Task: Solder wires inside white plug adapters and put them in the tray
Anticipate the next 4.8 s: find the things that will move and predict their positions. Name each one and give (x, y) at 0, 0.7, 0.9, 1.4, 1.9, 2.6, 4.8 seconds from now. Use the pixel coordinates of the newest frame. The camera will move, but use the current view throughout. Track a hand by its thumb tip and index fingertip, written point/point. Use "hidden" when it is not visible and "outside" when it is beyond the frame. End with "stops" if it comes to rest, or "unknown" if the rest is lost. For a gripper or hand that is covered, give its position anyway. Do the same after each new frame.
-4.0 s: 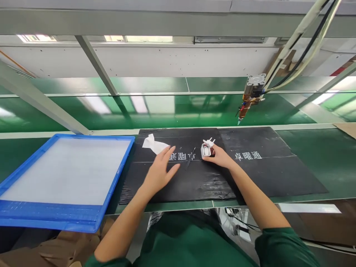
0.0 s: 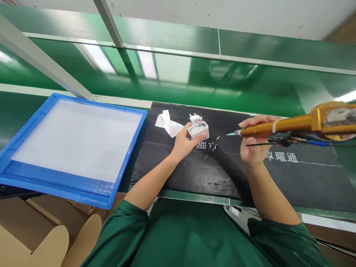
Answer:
white plug adapter: (198, 129) (199, 136) (200, 133) (198, 133) (196, 135) (201, 138) (199, 134)
gold suspended dispensing tool: hidden (306, 107) (324, 97) stops
thin black stick: (211, 148) (211, 148) (211, 148) (207, 151) (206, 151) hidden (216, 153)
left hand: (205, 134)/(201, 126) (206, 138)/(201, 133) (207, 140)/(202, 133) (206, 139)/(201, 129) (202, 141)/(198, 134) (198, 139)/(206, 124) (199, 126)/(198, 121)

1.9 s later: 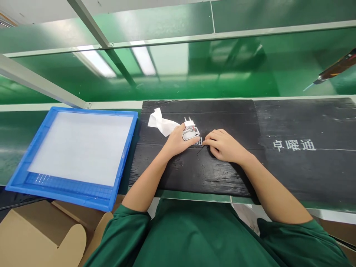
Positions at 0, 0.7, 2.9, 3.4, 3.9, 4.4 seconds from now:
white plug adapter: (190, 131) (193, 135) (190, 131) (187, 128) (191, 130) (201, 139)
left hand: (197, 137)/(192, 130) (191, 137)/(198, 119) (186, 124)/(189, 117) (182, 121)/(187, 115) (197, 135)/(189, 116) (203, 145)/(205, 129)
right hand: (211, 144)/(203, 146) (207, 146)/(195, 143) unknown

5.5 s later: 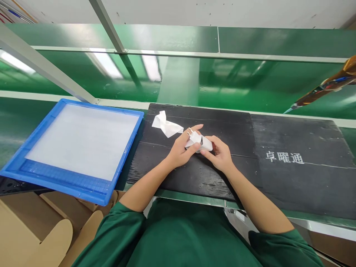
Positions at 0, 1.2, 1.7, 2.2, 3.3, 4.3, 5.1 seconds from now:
white plug adapter: (199, 142) (197, 146) (198, 152) (199, 152) (198, 145) (187, 134) (149, 114)
left hand: (201, 144)/(203, 127) (191, 134)/(202, 131) (201, 146)/(208, 137) (202, 147)/(206, 137) (203, 148)/(205, 137) (183, 121)/(197, 132) (155, 116)/(146, 113)
right hand: (199, 151)/(200, 142) (199, 157)/(201, 146) (203, 158)/(204, 147) (201, 158)/(207, 147) (198, 153)/(201, 146) (206, 141)/(205, 134) (206, 143)/(201, 138)

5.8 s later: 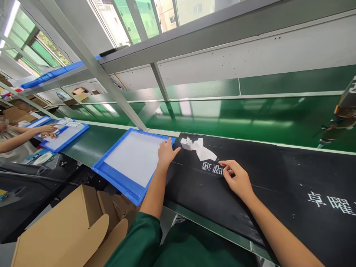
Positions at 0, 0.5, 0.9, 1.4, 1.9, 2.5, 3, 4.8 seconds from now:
white plug adapter: hidden hidden hidden hidden hidden (310, 125) (310, 125) (235, 154)
left hand: (179, 147)/(171, 139) (171, 147)/(171, 144) (184, 148)/(184, 131) (191, 142)/(191, 132) (193, 143)/(194, 140) (192, 141)/(188, 135) (194, 141)/(197, 136) (198, 144)/(201, 139)
right hand: (226, 168)/(219, 165) (224, 170)/(217, 166) (225, 168)/(216, 166) (225, 169)/(216, 167) (223, 169)/(215, 168) (226, 167)/(219, 166) (239, 156)/(232, 150) (232, 162)/(236, 153)

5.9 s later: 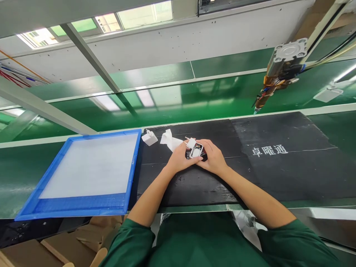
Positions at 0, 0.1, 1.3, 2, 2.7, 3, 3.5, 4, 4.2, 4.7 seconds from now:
white plug adapter: (195, 149) (196, 149) (180, 148) (177, 143) (177, 144) (177, 146) (175, 147) (173, 145) (176, 146) (180, 145)
gold suspended dispensing tool: (269, 89) (269, 89) (253, 89) (204, 113) (205, 116) (199, 121) (200, 123) (218, 114) (234, 108) (262, 101)
left hand: (202, 159)/(196, 139) (205, 161)/(198, 138) (192, 144)/(192, 139) (193, 145)/(188, 141) (193, 145)/(187, 143) (196, 147)/(189, 142) (196, 147)/(188, 144) (189, 143)/(185, 142) (191, 145)/(187, 145) (191, 146)/(186, 147)
right hand: (195, 156)/(194, 143) (195, 156)/(195, 142) (230, 109)/(235, 99) (182, 143)/(184, 121) (182, 146)/(183, 122) (174, 152)/(175, 127) (179, 154)/(178, 124) (201, 139)/(204, 116) (218, 132)/(223, 112) (239, 127)/(260, 109)

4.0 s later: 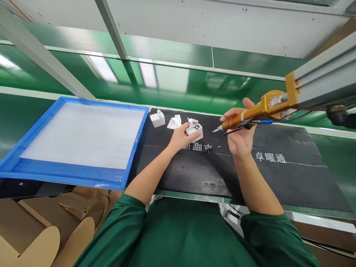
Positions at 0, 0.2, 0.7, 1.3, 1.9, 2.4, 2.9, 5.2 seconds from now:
white plug adapter: (194, 131) (196, 134) (197, 135) (192, 133) (194, 132) (194, 134) (194, 137) (187, 109)
gold suspended dispensing tool: (264, 108) (274, 106) (295, 106) (288, 105) (284, 103) (283, 103) (279, 103) hidden
left hand: (200, 133)/(194, 132) (201, 135)/(196, 135) (202, 137)/(194, 137) (197, 138)/(191, 135) (194, 134)/(197, 125) (200, 136)/(198, 132) (196, 141)/(195, 134) (188, 117)/(184, 105)
right hand: (228, 132)/(239, 106) (242, 128)/(254, 108) (257, 128)/(286, 115) (245, 130)/(277, 118) (241, 131)/(271, 118) (241, 131)/(269, 117) (240, 131)/(265, 116) unknown

